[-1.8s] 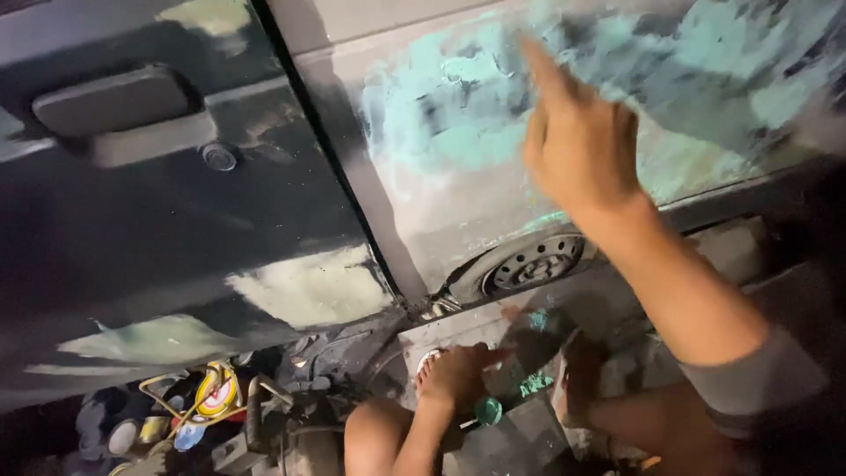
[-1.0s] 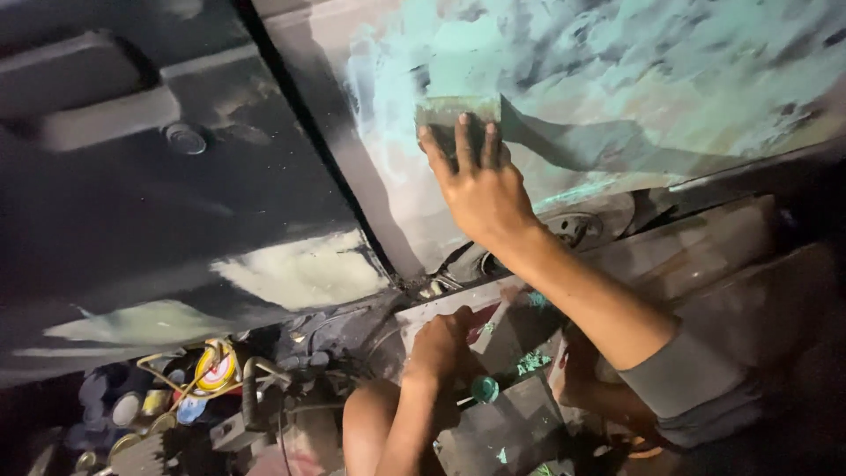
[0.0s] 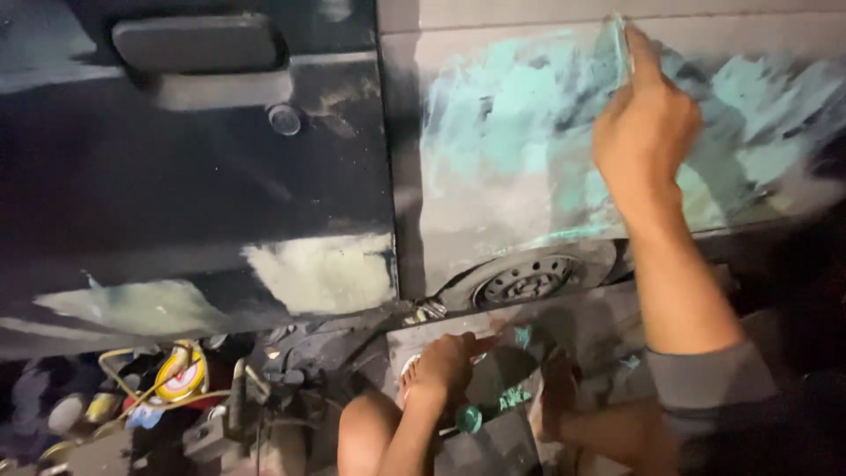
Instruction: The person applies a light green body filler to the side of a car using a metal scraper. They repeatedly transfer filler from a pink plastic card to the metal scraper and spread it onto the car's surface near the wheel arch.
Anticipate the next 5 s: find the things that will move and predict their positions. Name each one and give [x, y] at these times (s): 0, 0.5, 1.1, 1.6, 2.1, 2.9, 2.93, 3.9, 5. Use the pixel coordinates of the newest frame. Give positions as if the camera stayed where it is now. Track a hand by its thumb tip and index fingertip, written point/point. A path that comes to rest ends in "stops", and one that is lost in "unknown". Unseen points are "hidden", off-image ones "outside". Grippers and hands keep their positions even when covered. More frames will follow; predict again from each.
metal scraper: [621, 53] [532, 135] [502, 288] [568, 330] [560, 281] [591, 280] [592, 279] [569, 304] [561, 320]
pink plastic card: [484, 344] [485, 347] [471, 354] [454, 360] [487, 306] [517, 299] [519, 297] [513, 305] [480, 286]
left hand: [460, 359]/[466, 345] [464, 377]/[471, 351] [478, 371]/[469, 355] [435, 372]/[438, 373] [473, 319]/[472, 316] [500, 293]/[499, 305] [503, 293]/[502, 306] [505, 309]/[502, 324] [474, 296]/[471, 301]
right hand: [637, 88]/[631, 31] [534, 178]/[509, 127] [498, 293]/[487, 281] [581, 338]/[579, 315] [581, 297]/[588, 277] [597, 293]/[611, 272] [597, 294]/[612, 272] [567, 321]/[571, 295] [572, 329]/[573, 307]

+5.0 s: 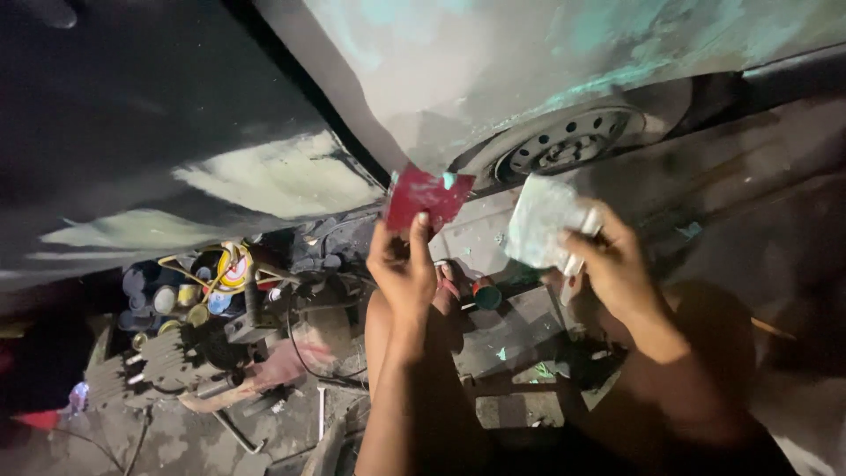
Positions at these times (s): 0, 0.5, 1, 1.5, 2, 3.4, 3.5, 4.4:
metal scraper: [549, 225] [566, 210] [583, 194] [435, 26] [443, 29] [384, 21] [377, 39] outside
pink plastic card: [428, 200] [503, 229] [482, 227] [501, 239] [503, 251] hidden hidden [506, 283]
left hand: [421, 214]/[418, 221] [467, 251]/[490, 241] [467, 244]/[467, 242] [479, 261]/[483, 257] [469, 276]/[477, 273] [483, 301]/[486, 286] [493, 322]/[489, 285] [484, 300]/[482, 291]
right hand: [562, 238]/[569, 206] [574, 220]/[585, 195] [610, 217]/[608, 213] [472, 70]/[423, 31] [423, 83]/[401, 40] [386, 87]/[359, 14] [401, 107]/[372, 43] [473, 23]/outside

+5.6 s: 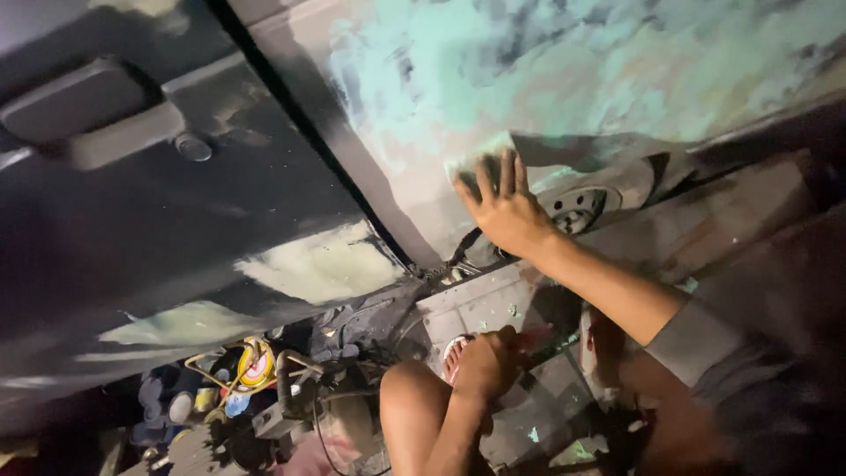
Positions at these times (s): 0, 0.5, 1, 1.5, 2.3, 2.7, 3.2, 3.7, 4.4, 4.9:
metal scraper: [482, 165] [539, 98] [494, 65] [443, 28] [422, 175] [414, 128] [397, 39] [390, 95] [440, 210] [453, 158]
pink plastic card: [531, 340] [542, 332] [512, 314] [525, 308] [539, 318] [530, 316] [530, 319] [529, 320] [530, 322] [521, 320]
left hand: [531, 352]/[514, 347] [538, 330]/[520, 340] [512, 318]/[506, 319] [501, 324]/[506, 322] [516, 336]/[515, 331] [503, 335]/[505, 337] [506, 336]/[502, 339] [510, 339]/[501, 343] [501, 341]/[500, 346] [499, 343]/[492, 343]
right hand: [483, 198]/[454, 176] [544, 145]/[527, 92] [549, 47]/[543, 17] [459, 84]/[434, 27] [450, 193]/[398, 175] [503, 31]/outside [447, 83]/[390, 36] [423, 133]/[368, 100] [436, 222]/[411, 216] [541, 61]/[508, 22]

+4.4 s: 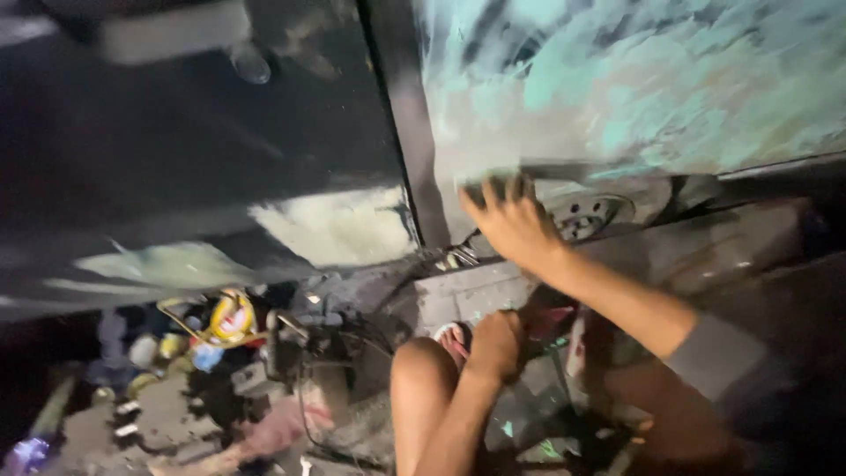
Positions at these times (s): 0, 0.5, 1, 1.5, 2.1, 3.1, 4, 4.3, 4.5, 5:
metal scraper: [492, 190] [530, 137] [588, 57] [565, 114] [577, 219] [621, 226] [621, 230] [611, 238] [593, 249] [557, 304]
pink plastic card: [546, 321] [536, 318] [549, 327] [551, 327] [519, 318] [542, 251] [549, 252] [544, 255] [536, 256] [508, 241]
left hand: [513, 334]/[511, 340] [510, 336]/[502, 335] [514, 341]/[517, 346] [532, 336]/[530, 327] [490, 339]/[513, 326] [523, 258]/[521, 263] [532, 257]/[531, 265] [529, 261]/[528, 267] [521, 262]/[519, 266] [491, 244]/[489, 241]
right hand: [484, 202]/[460, 190] [668, 50]/outside [622, 92]/[562, 54] [573, 132]/[529, 105] [591, 242]/[580, 205] [639, 242]/[654, 213] [634, 249]/[653, 218] [622, 256]/[638, 226] [591, 271]/[604, 238] [571, 315]/[552, 290]

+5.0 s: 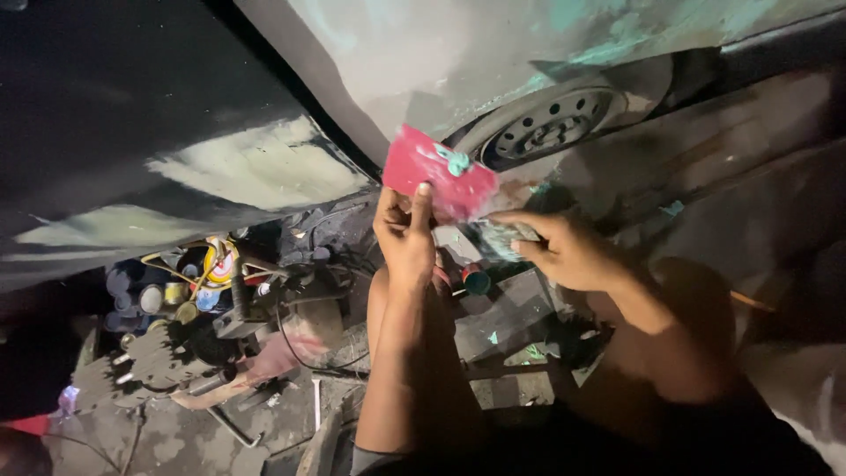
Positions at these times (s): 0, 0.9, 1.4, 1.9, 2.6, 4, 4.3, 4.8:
metal scraper: [502, 239] [543, 186] [549, 166] [536, 178] [521, 200] [521, 189] [570, 171] [555, 179]
pink plastic card: [440, 173] [484, 192] [472, 207] [478, 205] [431, 182] [465, 212] stops
left hand: [420, 179]/[420, 175] [465, 210]/[478, 198] [456, 212]/[454, 221] [462, 215]/[462, 224] [416, 200]/[413, 192] [450, 227]/[460, 216] [458, 254]/[452, 223] [443, 214]/[442, 224]
right hand: [517, 250]/[496, 225] [551, 201]/[562, 162] [552, 191]/[569, 155] [536, 202]/[546, 170] [532, 224]/[526, 197] [531, 202]/[543, 171] [579, 190]/[602, 165] [563, 202]/[584, 184]

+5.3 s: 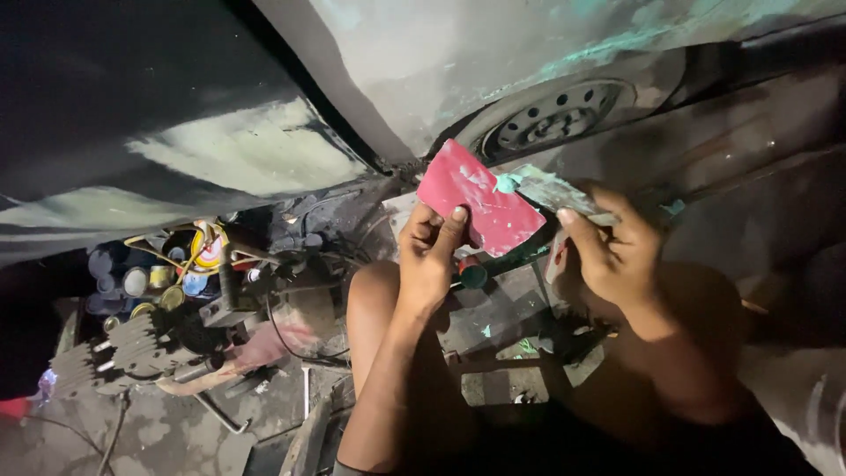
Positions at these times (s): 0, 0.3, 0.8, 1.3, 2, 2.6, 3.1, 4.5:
metal scraper: [555, 194] [534, 210] [539, 167] [510, 193] [510, 195] [509, 207] [515, 215] [551, 167]
pink plastic card: [478, 198] [470, 205] [453, 193] [443, 194] [462, 197] [469, 210] [477, 212] [462, 190]
left hand: [462, 209]/[461, 220] [450, 212]/[450, 227] [432, 202]/[433, 215] [427, 207]/[430, 218] [452, 209]/[452, 227] [462, 210]/[455, 232] [461, 213]/[462, 227] [446, 199]/[450, 210]
right hand: [564, 213]/[571, 196] [538, 226]/[531, 211] [572, 197]/[536, 184] [527, 224]/[497, 218] [548, 200]/[503, 193] [556, 203]/[513, 194] [558, 211]/[514, 211] [558, 190]/[583, 162]

